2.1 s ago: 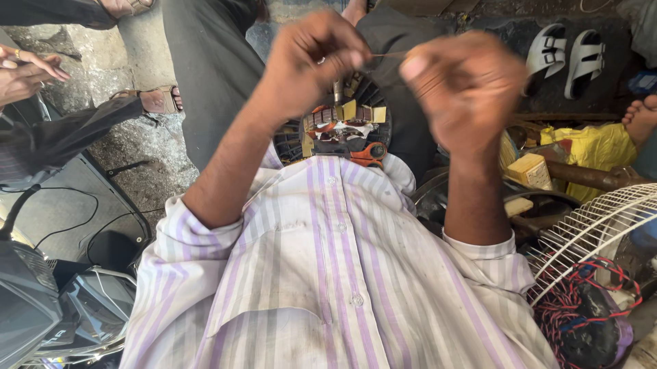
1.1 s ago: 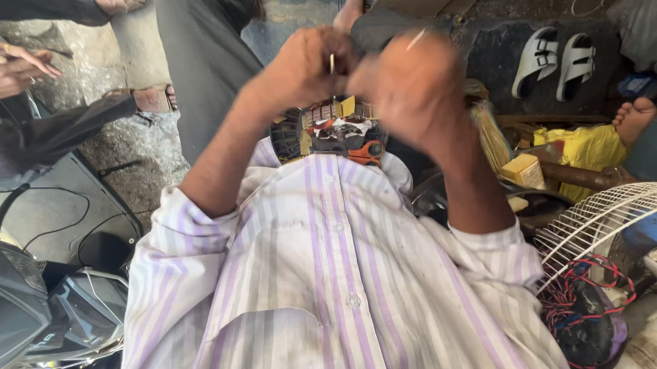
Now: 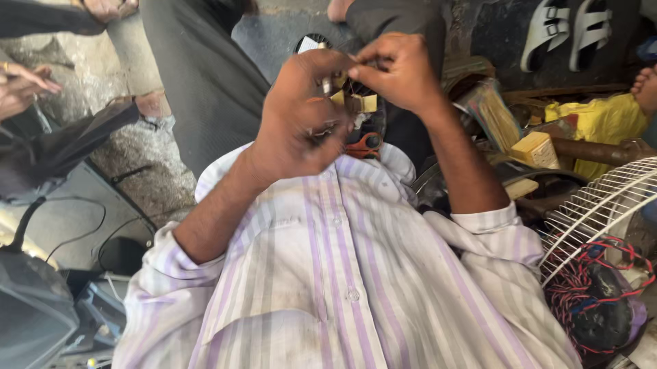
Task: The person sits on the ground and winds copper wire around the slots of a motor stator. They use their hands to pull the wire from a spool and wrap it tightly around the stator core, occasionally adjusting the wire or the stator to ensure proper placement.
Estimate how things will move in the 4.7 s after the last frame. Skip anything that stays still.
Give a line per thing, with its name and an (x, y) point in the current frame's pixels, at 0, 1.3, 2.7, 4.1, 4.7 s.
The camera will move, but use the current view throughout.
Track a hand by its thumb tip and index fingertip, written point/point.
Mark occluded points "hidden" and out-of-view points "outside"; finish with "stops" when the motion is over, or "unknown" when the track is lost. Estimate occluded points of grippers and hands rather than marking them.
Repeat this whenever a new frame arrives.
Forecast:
left hand: (344, 120)/(351, 114) (343, 98)/(339, 92) (362, 65)/(342, 47) (323, 78)/(323, 70) (338, 84)/(339, 78)
right hand: (358, 67)/(365, 56) (352, 56)/(358, 48) (367, 54)/(365, 57) (353, 147)/(366, 143) (346, 153)/(370, 146)

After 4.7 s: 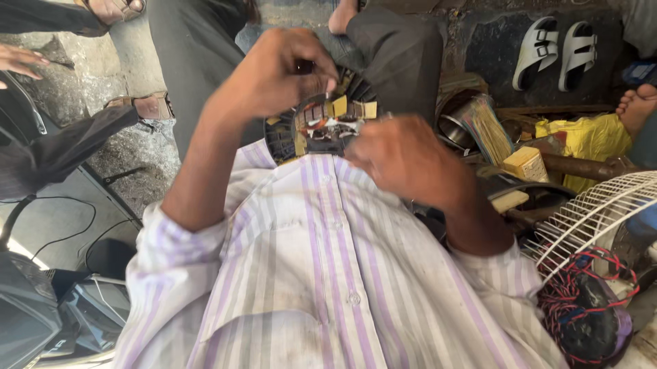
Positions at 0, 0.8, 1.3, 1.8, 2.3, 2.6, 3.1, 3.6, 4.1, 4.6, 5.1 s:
motor stator with shaft and yellow insulation: (335, 111) (338, 106) (334, 110) (327, 106) (336, 96) (337, 95) (354, 79) (334, 90) (345, 96) (365, 89) (357, 87)
thin copper wire: hidden hidden hidden hidden (343, 70) hidden hidden hidden (379, 39) hidden hidden
left hand: (339, 84)/(341, 78) (323, 140)/(334, 129) (332, 76)/(331, 66) (350, 84)/(330, 73) (334, 122)/(343, 116) (353, 122)/(359, 110) (355, 105)/(358, 85) (355, 79)/(360, 69) (371, 63)/(351, 50) (355, 84)/(357, 80) (350, 110)/(351, 109)
right hand: (347, 154)/(372, 148) (365, 115)/(376, 112) (350, 158)/(356, 150) (346, 80)/(375, 84) (353, 56)/(357, 50) (340, 47)/(346, 44) (345, 42)/(352, 42) (344, 122)/(366, 117) (376, 32)/(382, 33) (363, 51)/(371, 46) (367, 78)/(376, 69)

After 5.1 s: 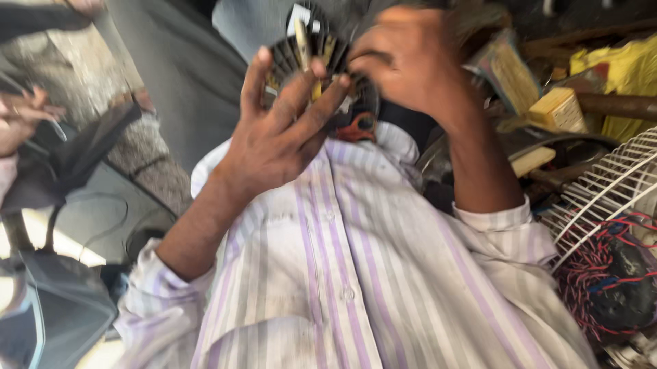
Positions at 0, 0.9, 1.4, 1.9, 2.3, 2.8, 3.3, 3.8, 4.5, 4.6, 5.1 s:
motor stator with shaft and yellow insulation: (316, 96) (305, 95) (304, 91) (316, 86) (317, 97) (298, 108) (301, 103) (305, 116) (334, 130) (331, 139) (348, 97)
thin copper wire: hidden hidden hidden (330, 53) (326, 56) (322, 60) (319, 62) hidden hidden hidden hidden
left hand: (314, 123)/(314, 122) (321, 49)/(308, 42) (288, 33)/(287, 37) (322, 103)/(315, 99) (306, 61)/(299, 51) (314, 69)/(314, 52) (315, 133)/(313, 123) (319, 146)/(334, 111) (336, 149)/(340, 131) (332, 156)/(344, 134) (327, 146)/(323, 135)
right hand: (333, 76)/(342, 64) (331, 20)/(361, 23) (321, 45)/(324, 38) (335, 31)/(332, 25) (327, 148)/(338, 136) (324, 105)/(346, 90) (326, 56)/(327, 49) (346, 42)/(346, 23) (348, 45)/(348, 31) (347, 43)/(347, 31) (348, 39)/(349, 26)

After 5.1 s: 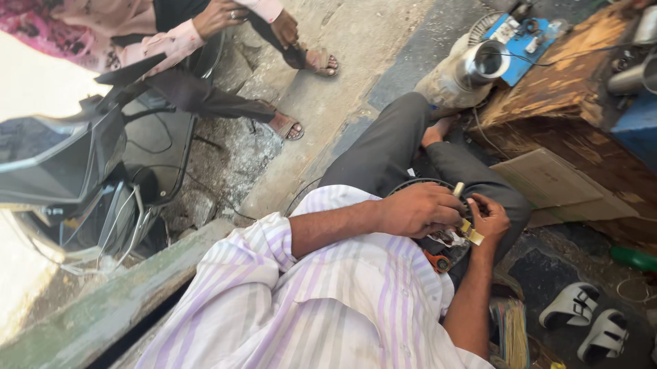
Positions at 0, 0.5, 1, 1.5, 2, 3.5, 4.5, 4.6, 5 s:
motor stator with shaft and yellow insulation: (456, 225) (462, 226) (461, 221) (461, 223) (459, 223) (500, 206) (491, 208) (503, 217) (497, 202)
left hand: (450, 235)/(455, 227) (452, 234)/(461, 225) (458, 230)/(457, 220) (462, 235)/(457, 222) (461, 233)/(456, 222) (525, 168)/(519, 172) (507, 199)/(514, 198) (502, 212)/(517, 208) (534, 198)/(533, 177)
right hand: (471, 199)/(478, 195) (475, 198)/(480, 193) (475, 196)/(483, 192) (474, 195)/(480, 190) (473, 191)/(479, 184) (508, 214)/(511, 205) (470, 235)/(487, 238) (480, 245)/(490, 243) (537, 189)/(545, 193)

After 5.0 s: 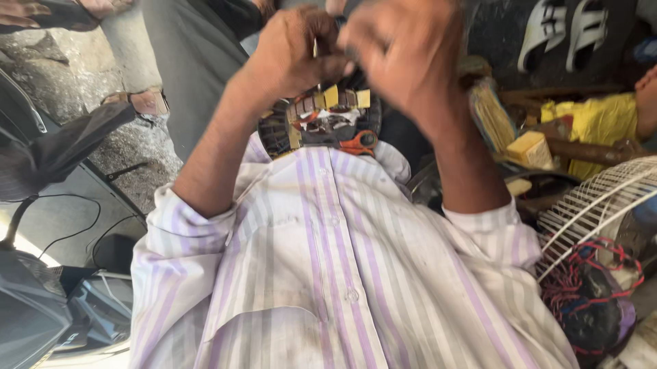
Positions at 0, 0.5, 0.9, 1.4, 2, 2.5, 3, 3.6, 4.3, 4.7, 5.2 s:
thin copper wire: hidden hidden hidden hidden hidden hidden (366, 72) (405, 86) (366, 93) (349, 96) (375, 148)
left hand: (352, 65)/(333, 42) (337, 63)/(332, 55) (322, 133)/(339, 109) (323, 103)/(335, 94) (335, 89)/(340, 78) (330, 89)/(333, 79) (319, 93)/(319, 85) (327, 144)/(337, 133) (329, 109)/(334, 97) (329, 128)/(322, 125) (329, 127)/(335, 117)
right hand: (346, 51)/(357, 48) (348, 30)/(351, 30) (369, 82)/(379, 84) (348, 157)/(354, 145) (348, 171)/(361, 163) (331, 140)/(344, 134) (380, 58)/(394, 56) (458, 41)/(477, 39) unknown

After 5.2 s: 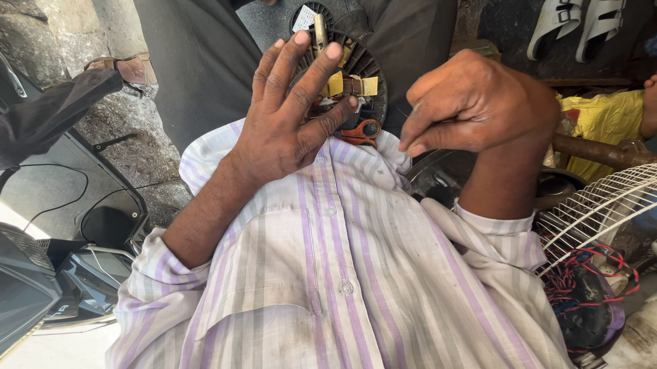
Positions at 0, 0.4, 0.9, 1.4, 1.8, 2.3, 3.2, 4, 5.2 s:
motor stator with shaft and yellow insulation: (335, 87) (335, 101) (338, 96) (343, 101) (334, 89) (338, 95) (323, 87) (335, 90) (340, 84)
thin copper wire: (385, 147) (341, 42) (376, 89) (412, 136) (384, 105) (348, 64) outside hidden hidden
left hand: (336, 120)/(342, 109) (348, 85)/(342, 82) (334, 120)/(350, 101) (336, 135)/(351, 118) (351, 44)/(338, 31) (337, 113)/(353, 97) (335, 68)/(337, 58) (333, 126)/(341, 112) (334, 106)/(334, 53)
right hand: (427, 146)/(421, 136) (356, 15)/(367, 3) (370, 62)/(375, 53) (452, 146)/(452, 130) (364, 6)/(367, 3) (368, 56)/(376, 47) outside (455, 182)/(456, 168) (368, 108)/(353, 75)

